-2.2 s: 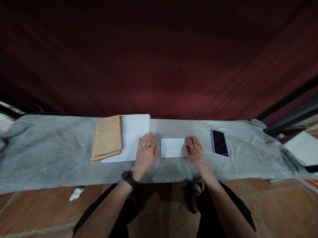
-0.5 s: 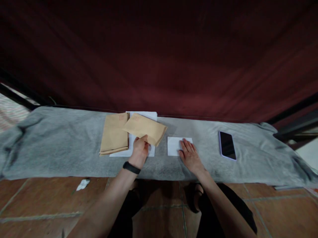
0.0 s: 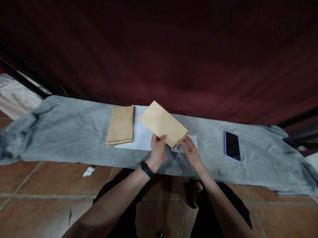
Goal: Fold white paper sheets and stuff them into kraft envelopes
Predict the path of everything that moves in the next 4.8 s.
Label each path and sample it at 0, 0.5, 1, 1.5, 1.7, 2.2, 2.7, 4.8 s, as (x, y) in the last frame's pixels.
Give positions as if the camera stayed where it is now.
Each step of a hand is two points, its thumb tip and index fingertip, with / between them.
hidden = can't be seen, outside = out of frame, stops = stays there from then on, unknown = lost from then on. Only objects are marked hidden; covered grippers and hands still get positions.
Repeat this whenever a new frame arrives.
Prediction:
kraft envelope: (163, 124) (177, 119) (167, 135) (164, 140) (164, 140) (164, 140) (166, 142) (174, 154)
left hand: (168, 136)/(163, 132) (179, 143)/(179, 143) (181, 152)/(189, 136) (175, 156)/(179, 131) (174, 158)/(179, 132) (174, 157)/(181, 133) (175, 155)/(183, 133) (177, 165)/(193, 152)
right hand: (182, 143)/(182, 136) (191, 139)/(191, 136) (187, 141)/(186, 139) (184, 145)/(180, 143) (184, 147)/(180, 144) (183, 146)/(180, 143) (186, 146)/(184, 142) unknown

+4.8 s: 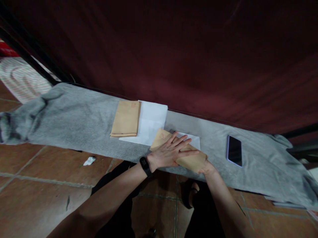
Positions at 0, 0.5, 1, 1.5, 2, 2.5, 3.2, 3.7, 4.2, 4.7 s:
kraft envelope: (178, 151) (179, 151) (176, 147) (170, 139) (163, 135) (163, 135) (164, 135) (163, 135) (161, 134) (167, 137)
folded white paper: (190, 141) (190, 141) (190, 141) (190, 141) (190, 141) (191, 144) (190, 144) (209, 135) (201, 139) (199, 142)
left hand: (179, 163)/(197, 151) (178, 160)/(197, 151) (176, 156)/(194, 145) (173, 147)/(187, 133) (167, 146)/(176, 126) (167, 146)/(176, 126) (166, 146)/(176, 127) (167, 146)/(175, 126) (167, 145)/(174, 124) (171, 147)/(181, 128)

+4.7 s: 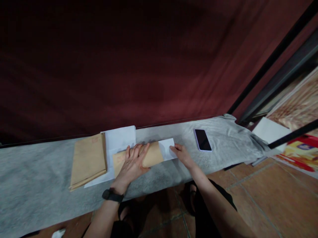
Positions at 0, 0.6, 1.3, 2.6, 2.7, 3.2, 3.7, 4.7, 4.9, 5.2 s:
kraft envelope: (139, 159) (143, 159) (146, 156) (154, 143) (154, 143) (155, 144) (156, 147) stops
left hand: (147, 166)/(148, 144) (152, 167)/(154, 146) (155, 166)/(155, 146) (161, 154)/(159, 151) (161, 154)/(159, 152) (158, 155)/(156, 152) (153, 157)/(149, 146) (157, 166)/(161, 162) (154, 167)/(161, 162) (154, 167)/(160, 163)
right hand: (170, 147)/(170, 152) (164, 154)/(162, 157) unknown

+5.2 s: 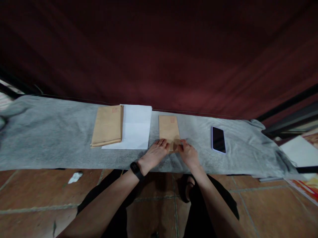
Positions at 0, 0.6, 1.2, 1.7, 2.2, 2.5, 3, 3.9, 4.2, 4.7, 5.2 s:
kraft envelope: (169, 133) (170, 134) (170, 134) (170, 134) (171, 134) (170, 133) (170, 133) (170, 133) (170, 133) (170, 133) (181, 122)
left hand: (164, 150)/(170, 148) (167, 144)/(171, 140) (174, 126)/(175, 120) (175, 133)/(177, 127) (172, 154)/(175, 146) (167, 150)/(173, 147) (166, 154)/(172, 148) (165, 157)/(166, 150) (164, 155)/(166, 148) (166, 149)/(161, 135) (174, 144)/(171, 137)
right hand: (180, 146)/(180, 142) (172, 149)/(171, 140) (171, 148)/(171, 139) (177, 146)/(172, 141) (179, 152)/(175, 145) (179, 148)/(175, 144) (169, 159)/(169, 147) (170, 163)/(170, 150) (173, 161)/(175, 148) (171, 157)/(174, 147) (184, 141)/(179, 143)

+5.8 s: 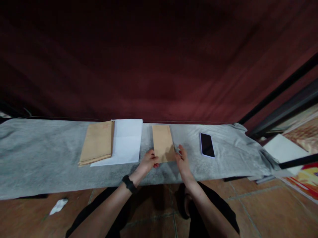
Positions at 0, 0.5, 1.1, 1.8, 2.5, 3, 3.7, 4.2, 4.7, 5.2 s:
kraft envelope: (163, 143) (163, 145) (163, 145) (163, 145) (163, 145) (163, 145) (189, 141) (181, 138) (178, 141) (176, 144)
left hand: (161, 158)/(158, 157) (157, 156)/(159, 153) (169, 141)/(171, 135) (168, 150)/(172, 143) (168, 174)/(171, 163) (167, 178)/(170, 164) (152, 166)/(153, 153) (158, 165)/(160, 151) (173, 174)/(177, 162) (176, 176)/(178, 164)
right hand: (175, 154)/(176, 147) (161, 170)/(161, 157) (159, 170)/(161, 156) (167, 168)/(162, 161) (176, 158)/(174, 157) (173, 159)/(173, 155) (201, 154)/(200, 151) (191, 153)/(193, 152) unknown

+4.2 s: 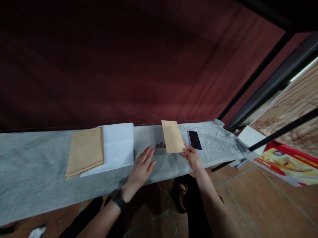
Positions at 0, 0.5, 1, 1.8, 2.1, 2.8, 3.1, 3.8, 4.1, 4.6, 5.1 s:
kraft envelope: (172, 136) (170, 140) (168, 143) (168, 143) (168, 143) (179, 134) (179, 140) (179, 142) stops
left hand: (154, 163)/(155, 150) (169, 170)/(171, 158) (171, 171)/(172, 160) (170, 172)/(169, 160) (167, 171)/(166, 160) (167, 170)/(168, 159) (166, 171)/(167, 161) (141, 163)/(138, 152) (130, 165)/(129, 159) (125, 162)/(124, 166) (128, 158)/(123, 163)

